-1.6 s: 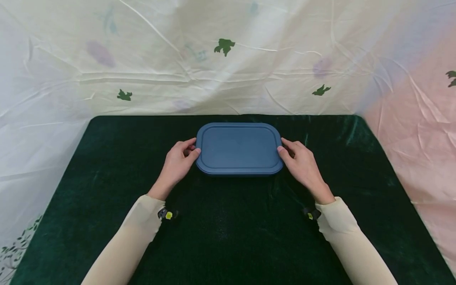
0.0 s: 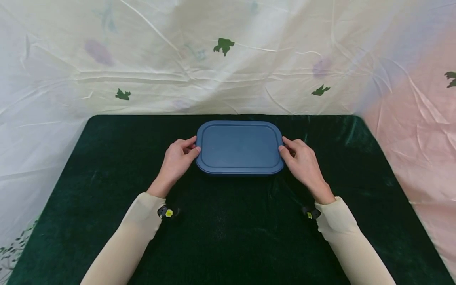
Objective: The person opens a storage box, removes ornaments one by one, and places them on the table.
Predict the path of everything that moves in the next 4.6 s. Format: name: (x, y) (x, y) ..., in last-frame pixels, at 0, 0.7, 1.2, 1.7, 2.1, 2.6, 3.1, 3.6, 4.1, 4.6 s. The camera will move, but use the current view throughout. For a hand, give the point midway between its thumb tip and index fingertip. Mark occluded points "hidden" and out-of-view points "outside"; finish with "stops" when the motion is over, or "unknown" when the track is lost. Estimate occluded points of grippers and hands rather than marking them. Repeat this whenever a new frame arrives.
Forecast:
blue plastic lid: (239, 146) (237, 144) (230, 143) (216, 145) (206, 148) (195, 151) (183, 154) (168, 159) (154, 162) (146, 164)
left hand: (199, 141) (195, 138) (183, 139) (166, 141) (157, 143) (144, 146) (132, 149) (117, 155) (104, 158) (98, 161)
right hand: (282, 141) (283, 140) (278, 141) (266, 143) (258, 147) (245, 150) (234, 154) (219, 159) (204, 161) (195, 165)

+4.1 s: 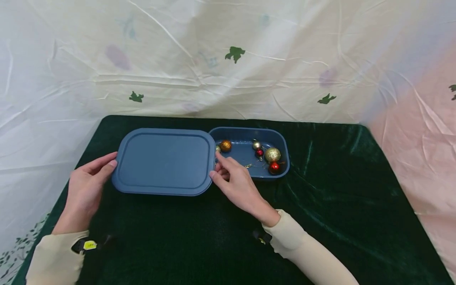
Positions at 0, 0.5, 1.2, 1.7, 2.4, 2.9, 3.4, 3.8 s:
blue plastic lid: (165, 162) (157, 163) (148, 166) (145, 171) (150, 175) (150, 176) stops
left hand: (117, 156) (112, 159) (102, 161) (100, 165) (109, 169) (111, 172) (113, 170) (125, 161)
right hand: (213, 162) (204, 166) (194, 168) (189, 177) (192, 179) (191, 180) (190, 185) (190, 190)

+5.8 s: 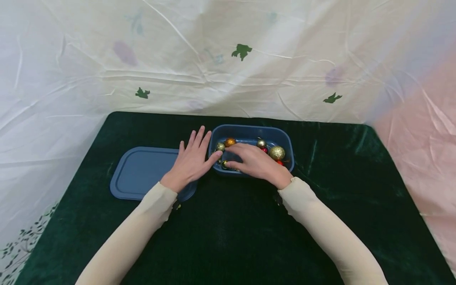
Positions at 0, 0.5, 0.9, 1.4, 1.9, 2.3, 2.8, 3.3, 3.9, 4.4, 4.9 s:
small shiny gold ball ornament: (225, 165) (225, 165) (225, 165) (230, 157) (243, 152) (256, 152) (274, 163) (275, 180) (262, 197) stops
right hand: (226, 157) (224, 162) (224, 163) (229, 157) (242, 152) (257, 153) (276, 164) (277, 181) (263, 198) (260, 197) (258, 197)

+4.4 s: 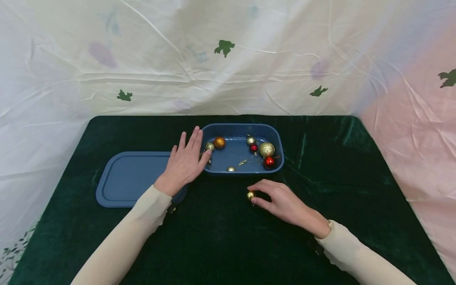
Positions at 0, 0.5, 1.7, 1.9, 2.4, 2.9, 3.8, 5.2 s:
matte pale gold ball ornament: (231, 169) (231, 169) (231, 169) (231, 169) (231, 169) (231, 169) (229, 166) (265, 189)
right hand: (250, 195) (249, 196) (250, 168) (243, 161) (233, 158) (229, 162) (228, 165) (268, 187)

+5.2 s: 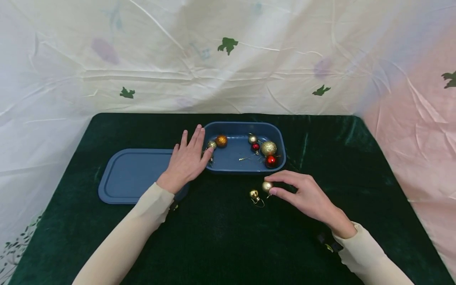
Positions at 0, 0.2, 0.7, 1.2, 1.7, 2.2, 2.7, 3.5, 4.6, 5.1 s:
right hand: (270, 185) (271, 191) (269, 190) (265, 190) (265, 191) (270, 186) (260, 169) (220, 154) (208, 158) (210, 162)

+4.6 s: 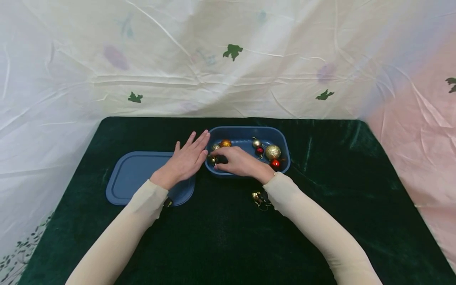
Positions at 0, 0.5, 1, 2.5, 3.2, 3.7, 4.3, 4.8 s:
small shiny gold ball ornament: (213, 159) (216, 162) (221, 161) (252, 166) (276, 180) (285, 187) (283, 193) (282, 193)
right hand: (213, 161) (214, 165) (219, 158) (253, 166) (277, 179) (286, 184) (284, 190) (282, 191)

